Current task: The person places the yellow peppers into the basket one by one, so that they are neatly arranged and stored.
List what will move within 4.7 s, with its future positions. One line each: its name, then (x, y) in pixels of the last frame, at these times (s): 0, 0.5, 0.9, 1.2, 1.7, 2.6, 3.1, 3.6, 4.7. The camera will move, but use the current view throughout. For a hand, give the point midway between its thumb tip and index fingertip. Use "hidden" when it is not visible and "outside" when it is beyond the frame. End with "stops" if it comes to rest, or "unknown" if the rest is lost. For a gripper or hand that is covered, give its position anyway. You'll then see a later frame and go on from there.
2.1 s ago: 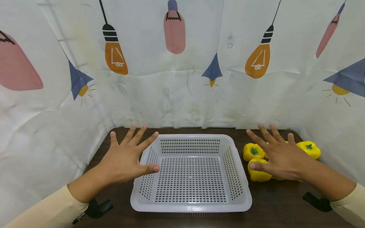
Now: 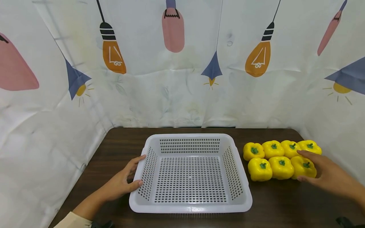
yellow bell pepper: (303, 168) (303, 168) (304, 168) (305, 168) (306, 160) (298, 140) (280, 137) (266, 137) (239, 139)
right hand: (295, 166) (299, 169) (304, 168) (305, 168) (308, 161) (300, 140) (281, 137) (266, 136) (237, 138)

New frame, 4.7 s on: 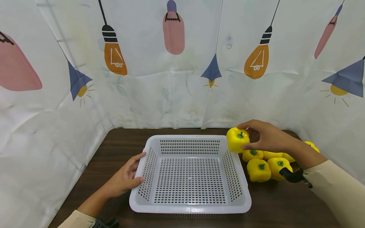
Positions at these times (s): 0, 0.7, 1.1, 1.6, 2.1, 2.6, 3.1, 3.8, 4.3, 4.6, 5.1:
yellow bell pepper: (238, 140) (222, 140) (216, 140) (208, 141) (201, 142) (194, 143) (188, 145) (180, 148) (175, 149) (173, 151) (168, 153)
right hand: (236, 139) (220, 139) (213, 138) (204, 140) (197, 141) (190, 142) (183, 144) (174, 147) (170, 149) (168, 151) (163, 152)

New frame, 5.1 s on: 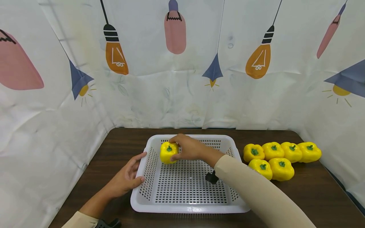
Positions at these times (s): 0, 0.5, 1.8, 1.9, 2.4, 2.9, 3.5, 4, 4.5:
right hand: (164, 152) (160, 154) (163, 148) (166, 147) (180, 141) (202, 139) (226, 144) (242, 151) (257, 156)

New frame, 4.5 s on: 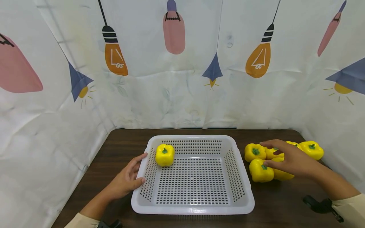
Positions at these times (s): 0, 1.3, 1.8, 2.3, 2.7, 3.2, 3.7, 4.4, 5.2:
yellow bell pepper: (283, 170) (283, 170) (282, 169) (284, 163) (283, 154) (272, 148) (257, 148) (242, 147) (224, 149)
right hand: (259, 156) (280, 167) (282, 169) (285, 162) (285, 152) (273, 146) (258, 145) (241, 145) (221, 148)

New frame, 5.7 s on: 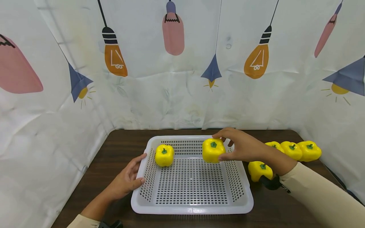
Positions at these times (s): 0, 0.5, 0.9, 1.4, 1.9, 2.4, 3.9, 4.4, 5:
yellow bell pepper: (213, 151) (204, 153) (197, 153) (188, 156) (181, 162) (175, 165) (164, 171) stops
right hand: (211, 150) (200, 153) (193, 153) (184, 157) (175, 162) (170, 165) (159, 171) (158, 172) (161, 169)

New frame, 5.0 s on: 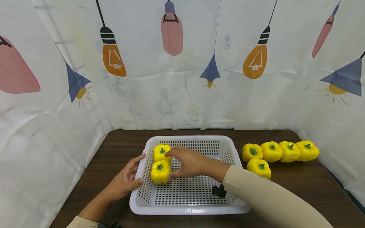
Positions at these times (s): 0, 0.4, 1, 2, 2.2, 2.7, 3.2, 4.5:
yellow bell pepper: (259, 169) (259, 169) (259, 169) (259, 169) (259, 169) (259, 169) (256, 170) (257, 156)
right hand: (160, 169) (173, 163) (196, 156) (233, 159) (241, 160) (252, 165) (257, 169) (259, 157)

